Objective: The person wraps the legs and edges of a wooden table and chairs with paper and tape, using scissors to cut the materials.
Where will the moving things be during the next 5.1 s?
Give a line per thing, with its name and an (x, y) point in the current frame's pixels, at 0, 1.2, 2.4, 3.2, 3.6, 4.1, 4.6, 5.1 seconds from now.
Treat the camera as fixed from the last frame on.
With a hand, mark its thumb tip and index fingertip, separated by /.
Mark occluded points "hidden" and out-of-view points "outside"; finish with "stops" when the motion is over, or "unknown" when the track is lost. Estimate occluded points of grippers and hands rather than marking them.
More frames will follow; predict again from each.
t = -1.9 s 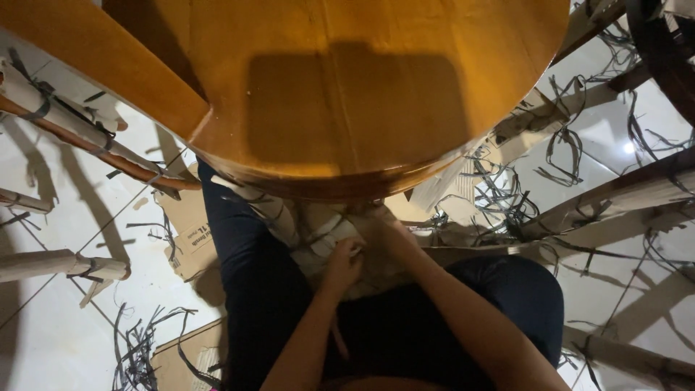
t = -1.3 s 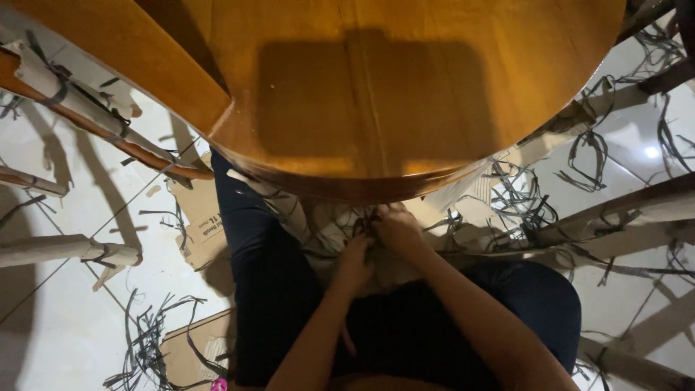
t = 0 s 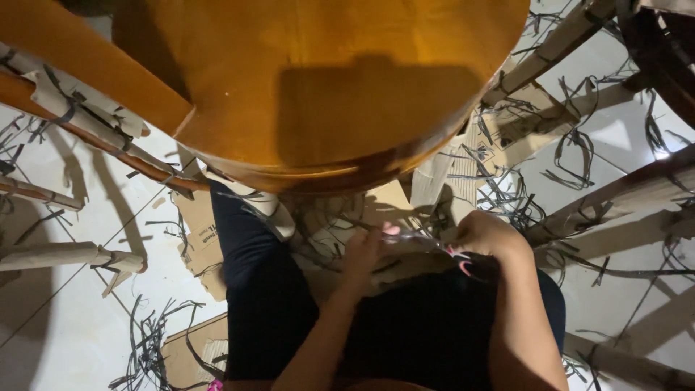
black-handled metal scissors: hidden (420, 240) (504, 195) (504, 182) (507, 251) (414, 275) (417, 267) (423, 262)
black plastic tying strip: (421, 240) (445, 259) (406, 246) (421, 201) (409, 199) (403, 215) (425, 230) (423, 221)
left hand: (383, 225)/(383, 238) (412, 295)/(422, 298) (371, 232)/(370, 234) (369, 232)/(373, 226) (361, 225)/(365, 210) (372, 229)/(373, 210) (407, 236)/(399, 210) (405, 230)/(395, 208)
right hand: (445, 253)/(454, 250) (434, 263)/(439, 256) (457, 223)/(461, 223) (477, 184)/(485, 194) (497, 306)/(467, 278) (418, 325)/(414, 309) (416, 310)/(411, 301) (437, 293)/(425, 305)

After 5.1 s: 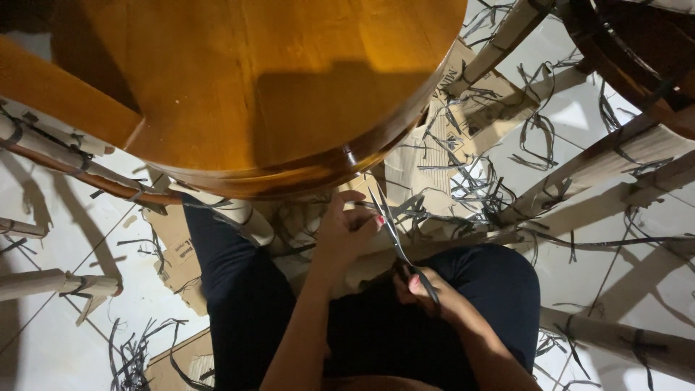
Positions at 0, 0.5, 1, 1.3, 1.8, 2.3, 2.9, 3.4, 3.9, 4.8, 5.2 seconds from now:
black-handled metal scissors: (401, 252) (406, 245) (444, 226) (447, 203) (467, 206) (454, 212) (468, 230) (387, 273) (390, 256) (378, 270) hidden
black plastic tying strip: (395, 212) (372, 209) (409, 249) (398, 230) (394, 211) (407, 221) (375, 194) (382, 209) (364, 228) (341, 242) (341, 244)
left hand: (378, 222)/(367, 201) (375, 224)/(364, 208) (404, 255)/(394, 223) (369, 242)/(370, 238) (343, 231)/(345, 230) (377, 245)/(369, 230) (327, 216)/(335, 209) (344, 221)/(348, 217) (379, 224)/(379, 224) (352, 242)/(352, 247) (334, 253)/(330, 247)
right hand: (415, 281)/(406, 294) (402, 280)/(412, 282) (402, 254)/(404, 257) (435, 217)/(442, 222) (438, 210)/(446, 216) (442, 220)/(443, 222) (429, 243)/(439, 250) (388, 311)/(387, 307) (387, 283)/(386, 293) (373, 281)/(393, 298) (360, 255)/(366, 252)

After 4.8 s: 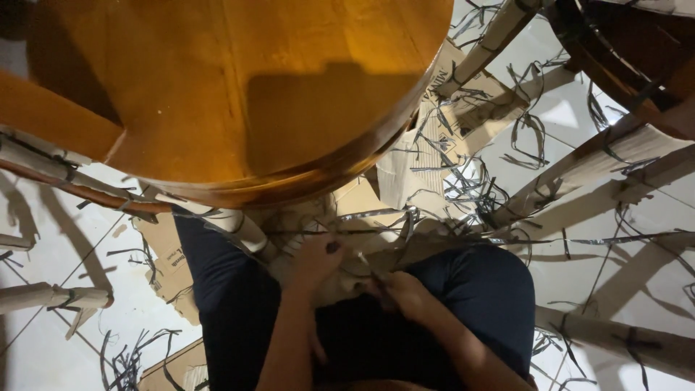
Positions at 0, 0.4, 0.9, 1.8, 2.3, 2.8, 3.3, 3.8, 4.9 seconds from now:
black plastic tying strip: (333, 247) (333, 249) (334, 252) (410, 204) (419, 223) (422, 207) (416, 209) (415, 203) (379, 249)
left hand: (345, 247)/(345, 251) (327, 258)/(323, 251) (342, 253)/(342, 246) (405, 218)/(404, 212) (409, 220)/(418, 225) (412, 223)/(416, 218) (415, 215)/(415, 204) (405, 221)/(407, 202) (338, 259)/(339, 264)
right hand: (367, 285)/(387, 302) (353, 258)/(359, 255) (376, 227)/(379, 227) (423, 211)/(419, 202) (421, 221)/(413, 218) (418, 215)/(414, 212) (415, 213)/(413, 211) (418, 209)/(413, 210) (383, 241)/(388, 238)

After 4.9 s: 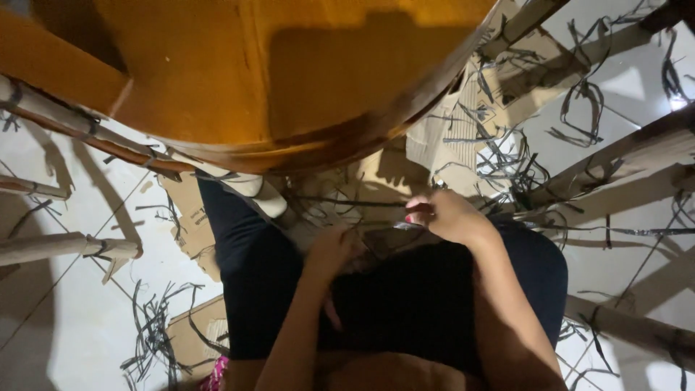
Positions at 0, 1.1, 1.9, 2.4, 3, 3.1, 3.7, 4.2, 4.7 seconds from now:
black plastic tying strip: (400, 226) (446, 176) (457, 192) (464, 196) (463, 195) stops
left hand: (357, 233)/(357, 238) (445, 183)/(441, 176) (443, 185)/(445, 184) (460, 190)/(455, 187) (463, 192)/(452, 190) (464, 193)/(451, 191) (461, 194)/(454, 184) (451, 187)/(454, 178) (461, 187)/(460, 181)
right hand: (405, 218)/(411, 215) (423, 210)/(420, 213) (466, 185)/(467, 183) (473, 182)/(468, 194) (466, 182)/(464, 195) (465, 184)/(463, 196) (457, 189)/(455, 195) (450, 196)/(458, 187) (457, 190)/(465, 194)

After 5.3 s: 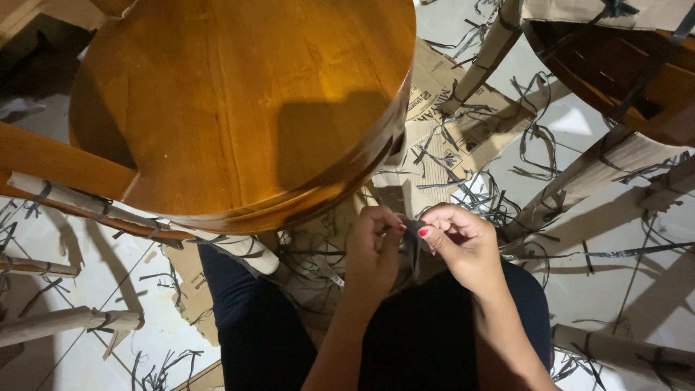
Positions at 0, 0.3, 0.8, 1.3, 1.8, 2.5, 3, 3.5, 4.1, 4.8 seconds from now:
left hand: (402, 222)/(401, 226) (405, 220)/(405, 228) (419, 232)/(418, 220) (402, 226)/(404, 218) (411, 229)/(411, 223) (404, 231)/(397, 210) (405, 232)/(399, 224) (387, 222)/(387, 214) (370, 231)/(374, 229) (331, 218)/(341, 222)
right hand: (422, 230)/(422, 225) (424, 230)/(419, 224) (415, 229)/(417, 220) (422, 225)/(420, 219) (425, 217)/(420, 213) (420, 224)/(415, 220) (411, 232)/(413, 220) (427, 217)/(430, 218) (425, 214)/(428, 230) (394, 258)/(392, 235)

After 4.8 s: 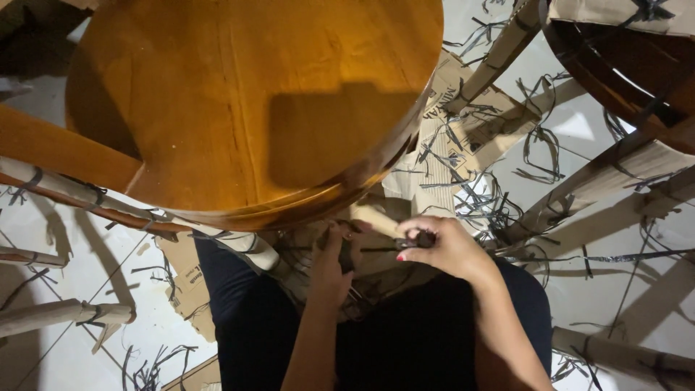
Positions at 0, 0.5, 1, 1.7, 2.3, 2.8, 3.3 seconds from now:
black plastic tying strip: (418, 240) (408, 238) (416, 224) (383, 209) (395, 230) (401, 229) (401, 246)
left hand: (338, 215)/(346, 220) (385, 272)/(384, 268) (371, 235)/(378, 233) (373, 259)/(383, 213) (406, 245)/(394, 209) (409, 241)/(398, 219) (400, 230)/(400, 225)
right hand: (401, 258)/(399, 234) (451, 200)/(435, 237) (411, 224)/(410, 242) (404, 243)/(403, 225) (403, 236)/(401, 219) (397, 233)/(399, 227) (403, 236)/(406, 229)

